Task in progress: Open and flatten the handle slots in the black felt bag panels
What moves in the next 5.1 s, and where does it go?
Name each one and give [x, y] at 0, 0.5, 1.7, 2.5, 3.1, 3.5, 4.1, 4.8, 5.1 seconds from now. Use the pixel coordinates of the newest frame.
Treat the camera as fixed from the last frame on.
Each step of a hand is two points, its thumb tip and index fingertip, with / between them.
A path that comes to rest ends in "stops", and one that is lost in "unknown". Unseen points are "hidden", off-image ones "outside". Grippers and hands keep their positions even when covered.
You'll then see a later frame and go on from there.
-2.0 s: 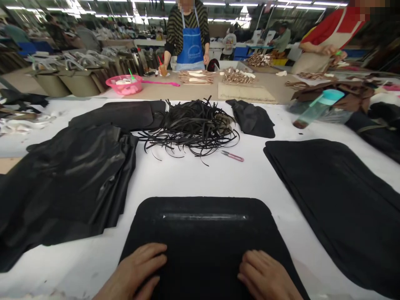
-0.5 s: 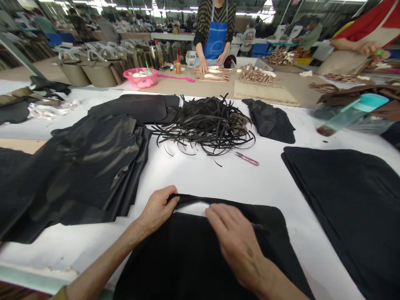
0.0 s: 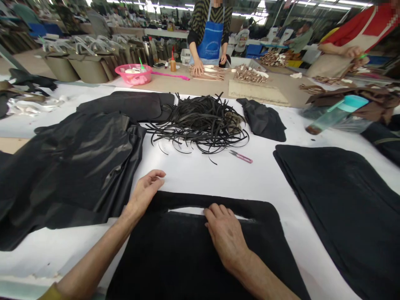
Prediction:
black felt bag panel with handle slot: [201, 254] [209, 259] [208, 259] [207, 257] [211, 260] [212, 259] [210, 265] [206, 254] [206, 253]
left hand: [164, 181]/[167, 178] [194, 224]/[204, 221] [196, 220]/[202, 224] [194, 232]/[205, 225] [168, 230]/[184, 224] [158, 231]/[177, 225] [158, 231]/[173, 224] [156, 200]/[162, 192] [153, 195]/[159, 185]
right hand: [212, 221]/[206, 220] [217, 223]/[212, 225] [216, 223]/[211, 224] [215, 231]/[207, 224] [251, 237]/[238, 229] [267, 242]/[255, 233] [269, 243]/[251, 227] [262, 209]/[258, 210] [269, 208]/[263, 206]

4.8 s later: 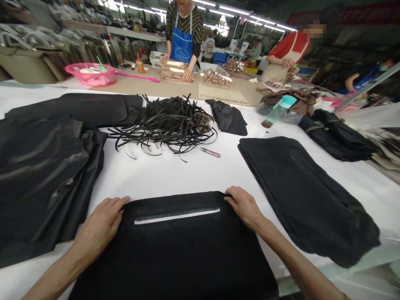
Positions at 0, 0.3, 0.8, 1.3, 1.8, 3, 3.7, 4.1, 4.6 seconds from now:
left hand: [122, 209]/[130, 199] [117, 204]/[125, 192] [135, 220]/[148, 219] [132, 219]/[144, 218] [139, 215]/[145, 217] [143, 211]/[146, 214] [139, 209]/[141, 216] [146, 216]/[153, 218] [148, 229]/[160, 210]
right hand: [229, 197]/[226, 198] [234, 194]/[230, 194] [172, 218]/[169, 222] [161, 218]/[155, 222] [158, 215]/[157, 214] [198, 205]/[198, 211] [200, 201]/[201, 209] stops

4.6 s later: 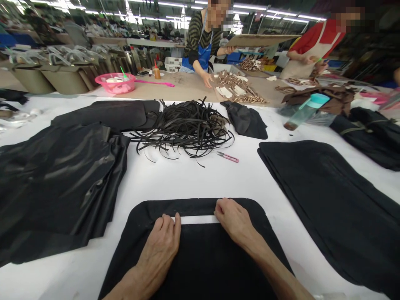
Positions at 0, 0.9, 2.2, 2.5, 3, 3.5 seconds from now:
black felt bag panel with handle slot: [197, 254] [198, 255] [200, 247] [199, 248] [200, 247] [198, 233]
left hand: [168, 234]/[179, 215] [173, 229]/[184, 214] [198, 230]/[207, 215] [212, 228]/[222, 214] [213, 223]/[228, 213] [217, 221]/[237, 212]
right hand: [222, 208]/[219, 216] [221, 210]/[219, 216] [235, 209]/[234, 214] [235, 211]/[233, 212] [246, 208]/[247, 211] [240, 214]/[244, 213]

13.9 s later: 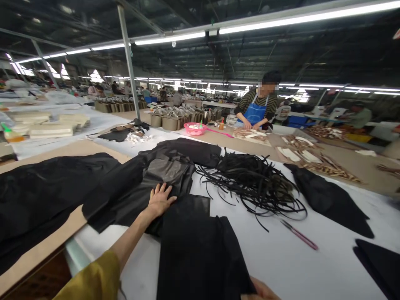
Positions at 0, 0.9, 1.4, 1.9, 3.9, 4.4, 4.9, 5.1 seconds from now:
left hand: [174, 196]/[172, 188] [228, 253]/[231, 249] [260, 268]/[260, 268] [240, 254]/[237, 254] unknown

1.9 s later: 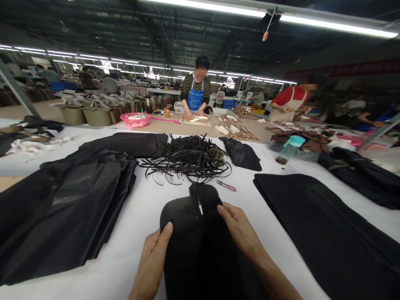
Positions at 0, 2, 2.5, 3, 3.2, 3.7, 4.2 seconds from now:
black felt bag panel with handle slot: [203, 250] hidden hidden [192, 299] [194, 299] [199, 298] [200, 299]

